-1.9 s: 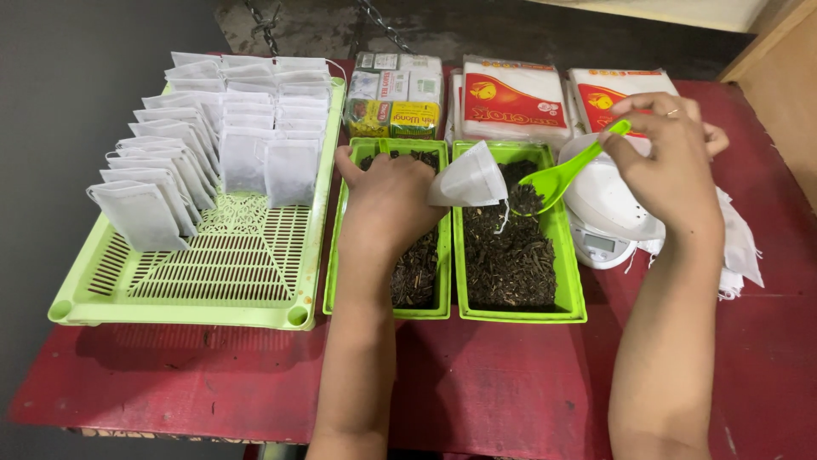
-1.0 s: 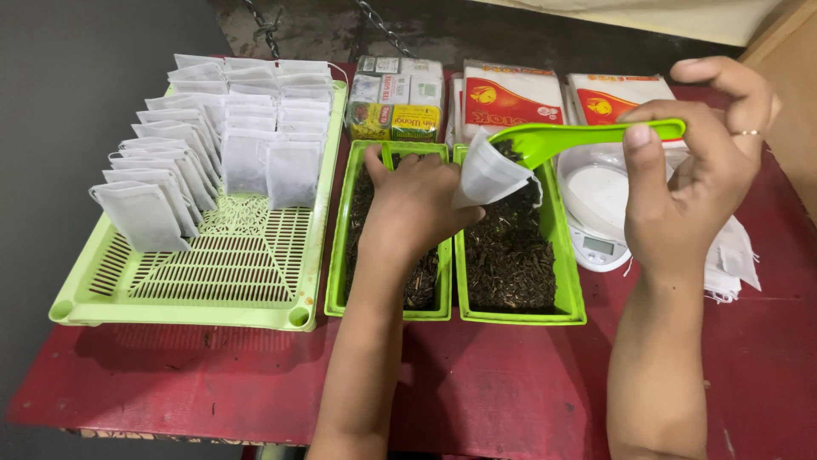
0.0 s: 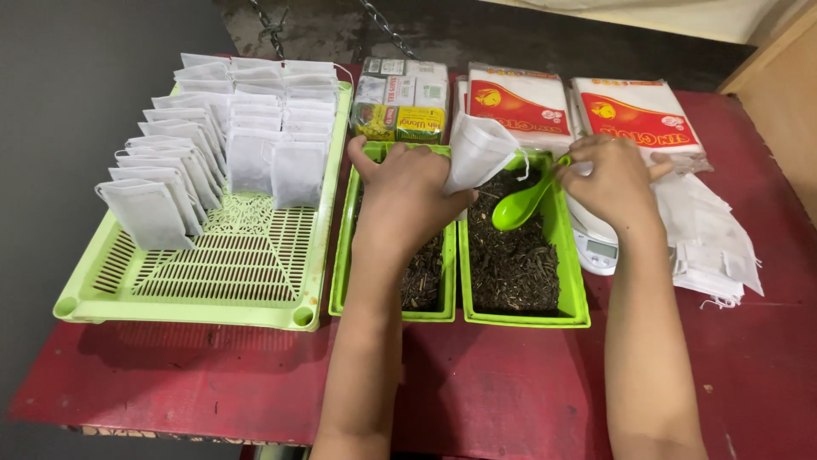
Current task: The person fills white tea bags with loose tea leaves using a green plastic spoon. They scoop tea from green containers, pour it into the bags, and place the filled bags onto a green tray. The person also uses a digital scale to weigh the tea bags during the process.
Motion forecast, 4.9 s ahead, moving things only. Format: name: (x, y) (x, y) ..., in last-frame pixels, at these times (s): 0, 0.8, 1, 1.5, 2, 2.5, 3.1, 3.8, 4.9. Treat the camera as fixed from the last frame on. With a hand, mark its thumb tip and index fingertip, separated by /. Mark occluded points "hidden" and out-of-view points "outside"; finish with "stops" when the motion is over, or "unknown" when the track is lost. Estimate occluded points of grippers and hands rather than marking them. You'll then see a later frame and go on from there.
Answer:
green plastic spoon: (534, 195) (545, 228) stops
white drawstring tea bag: (479, 152) (509, 162) (522, 157) (523, 198) (538, 147) (537, 132) (537, 147) (549, 178) (526, 210)
left hand: (468, 198)/(440, 189) (503, 210)/(477, 196) (518, 235)/(499, 160) (521, 195)/(507, 191) (521, 224)/(508, 173) (519, 191)/(496, 189) (511, 205)/(505, 182) (543, 190)/(518, 157) (525, 205)/(530, 164)
right hand: (561, 173)/(567, 162) (514, 197)/(514, 174) (544, 171)/(552, 168) (524, 176)/(525, 182) (586, 139)/(592, 141) (525, 189)/(526, 170) (521, 206)/(523, 183) (528, 183)/(550, 181) (546, 180)/(542, 176)

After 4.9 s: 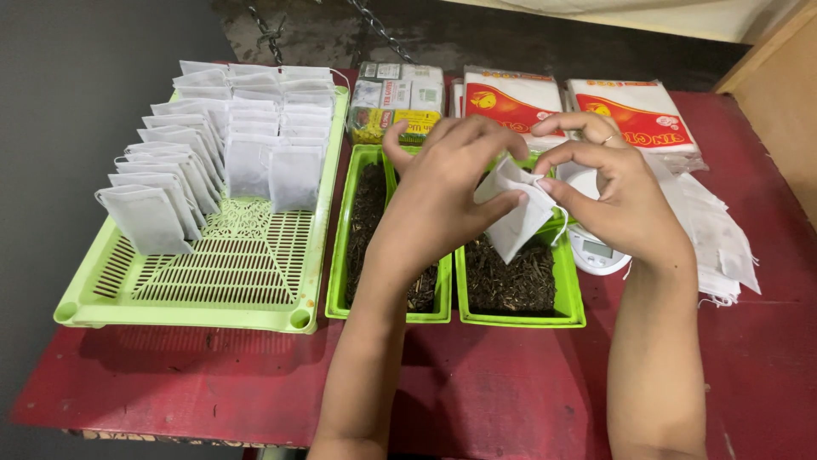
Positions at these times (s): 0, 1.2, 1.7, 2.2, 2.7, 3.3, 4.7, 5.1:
green plastic spoon: (550, 225) (550, 225) (550, 225) (550, 225) (550, 225) (532, 224) (507, 213) (520, 206)
white drawstring tea bag: (518, 210) (515, 192) (515, 193) (520, 183) (527, 163) (525, 159) (519, 160) (517, 164)
left hand: (517, 205)/(521, 164) (498, 173)/(497, 169) (498, 175)/(495, 171) (508, 247)/(490, 205) (488, 219)/(463, 207) (488, 214)/(457, 206) (483, 211)/(457, 200) (479, 215)/(454, 201)
right hand: (538, 179)/(534, 176) (552, 177)/(554, 162) (544, 168)/(547, 165) (562, 162)/(567, 152) (584, 162)/(576, 140) (572, 223)/(574, 214) (520, 201)/(515, 160) (560, 187)/(570, 198)

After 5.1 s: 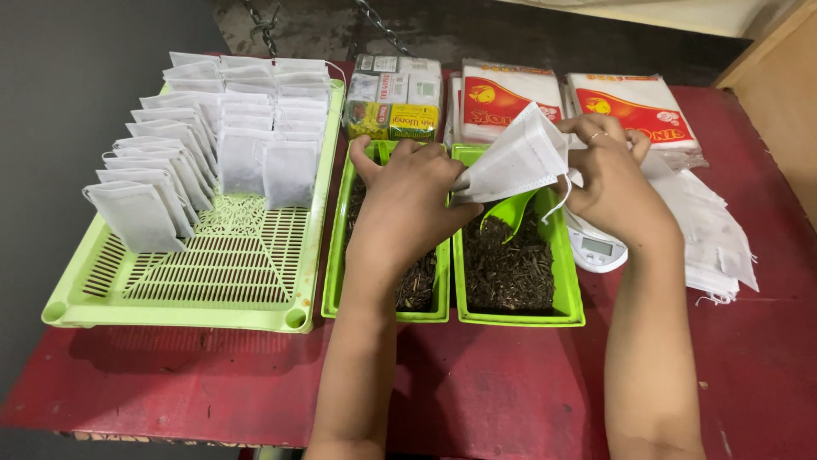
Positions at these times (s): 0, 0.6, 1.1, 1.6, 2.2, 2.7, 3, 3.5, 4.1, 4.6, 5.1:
green plastic spoon: (520, 203) (533, 200) (607, 152) (604, 146) (592, 133) (590, 144) (532, 199) (521, 226) stops
white drawstring tea bag: (517, 160) (512, 168) (483, 174) (500, 179) (494, 170) (491, 165) (492, 165) (500, 164) (525, 153) (537, 167) (554, 126)
left hand: (477, 212)/(453, 197) (473, 217)/(451, 205) (416, 200)/(417, 201) (446, 215)/(434, 211) (474, 225)/(445, 206) (467, 213)/(439, 204) (466, 216)/(439, 204) (469, 217)/(446, 209) (525, 225)/(488, 146) (506, 195)/(508, 184) (532, 187)/(493, 165)
right hand: (560, 183)/(570, 195) (565, 161)/(569, 165) (683, 108)/(677, 115) (686, 109)/(673, 114) (669, 154)/(658, 127) (648, 112)/(648, 116) (554, 170)/(561, 170) (555, 198)/(555, 198) (545, 167)/(553, 170) (575, 154)/(567, 167) (541, 178)/(539, 163)

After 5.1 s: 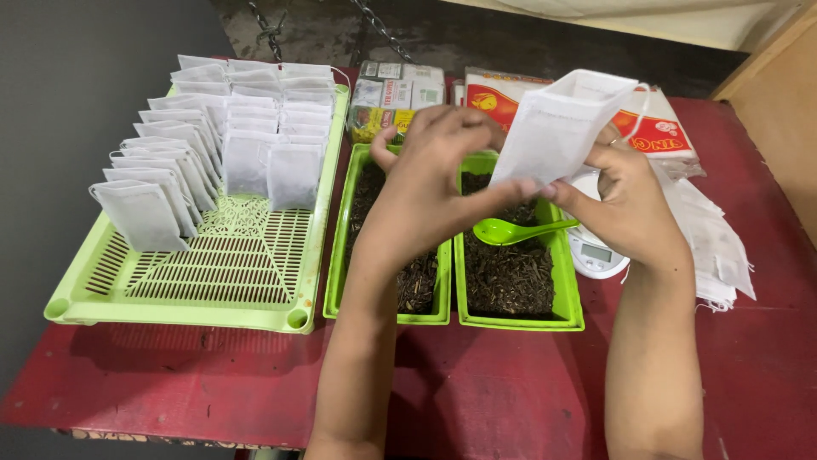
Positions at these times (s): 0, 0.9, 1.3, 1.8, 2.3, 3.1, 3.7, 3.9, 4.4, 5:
white drawstring tea bag: (557, 133) (555, 134) (573, 169) (552, 126) (559, 143) (574, 153) (552, 174) (556, 178) (516, 185) (519, 201)
left hand: (535, 192)/(497, 170) (512, 204)/(498, 197) (520, 218)/(489, 212) (527, 190)/(514, 186) (533, 187)/(522, 173) (545, 199)/(507, 203) (536, 188)/(517, 144) (545, 170)/(504, 143) (511, 167)/(501, 153) (525, 179)/(511, 169)
right hand: (543, 183)/(541, 169) (554, 183)/(546, 171) (539, 187)/(547, 140) (530, 196)/(533, 189) (532, 198)/(532, 187) (545, 189)/(550, 187) (545, 164)/(549, 157) (534, 170)/(561, 178) (558, 175)/(533, 154) (543, 176)/(542, 161)

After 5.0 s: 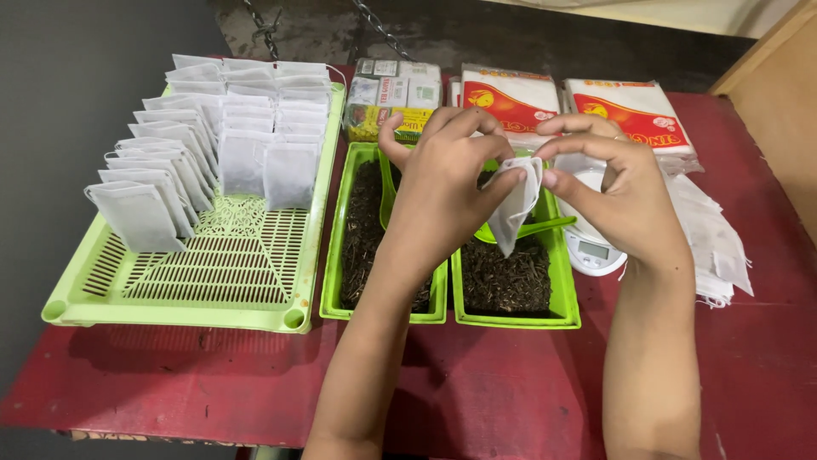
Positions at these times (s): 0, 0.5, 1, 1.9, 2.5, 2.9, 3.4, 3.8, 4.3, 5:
green plastic spoon: (527, 229) (527, 229) (527, 229) (527, 229) (527, 229) (527, 229) (522, 229) (524, 226) (512, 216) (511, 220)
white drawstring tea bag: (514, 199) (523, 184) (523, 186) (517, 199) (533, 193) (533, 181) (523, 167) (526, 171) (526, 170) (533, 178)
left hand: (521, 178)/(506, 167) (511, 162)/(506, 161) (529, 182)/(521, 145) (525, 180)/(516, 172) (542, 240)/(524, 200) (517, 236)/(494, 199) (487, 213)/(469, 190) (491, 213)/(473, 193) (489, 213)/(472, 193) (498, 217)/(480, 195)
right hand: (539, 174)/(537, 158) (559, 150)/(564, 148) (553, 165)/(551, 159) (545, 173)/(546, 164) (566, 175)/(571, 159) (574, 164)/(581, 150) (560, 221)/(556, 213) (553, 228)/(551, 219) (540, 211)/(543, 188) (531, 212)/(528, 182)

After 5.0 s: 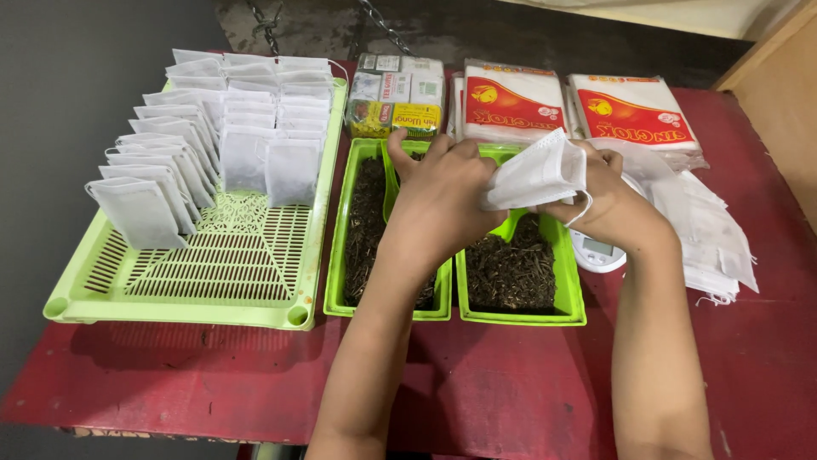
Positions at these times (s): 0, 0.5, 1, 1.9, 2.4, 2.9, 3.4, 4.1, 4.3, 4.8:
green plastic spoon: (514, 217) (532, 209) (607, 154) (611, 149) (617, 144) (631, 138) (529, 218) (528, 231) stops
white drawstring tea bag: (537, 174) (525, 174) (489, 181) (510, 190) (511, 191) (500, 184) (519, 154) (526, 148) (540, 158) (552, 161)
left hand: (503, 214)/(484, 192) (494, 219)/(472, 197) (448, 212)/(436, 207) (490, 236)/(461, 220) (491, 236)/(461, 221) (484, 233)/(453, 218) (500, 205)/(468, 188) (526, 210)/(487, 155) (530, 202)/(510, 144) (534, 195)/(518, 197)
right hand: (535, 209)/(532, 179) (569, 181)/(563, 176) (676, 120)/(672, 131) (679, 121)/(671, 126) (690, 120)/(681, 123) (707, 109)/(697, 112) (556, 203)/(567, 194) (542, 166)/(551, 171) (571, 157)/(576, 165) (597, 150)/(594, 148)

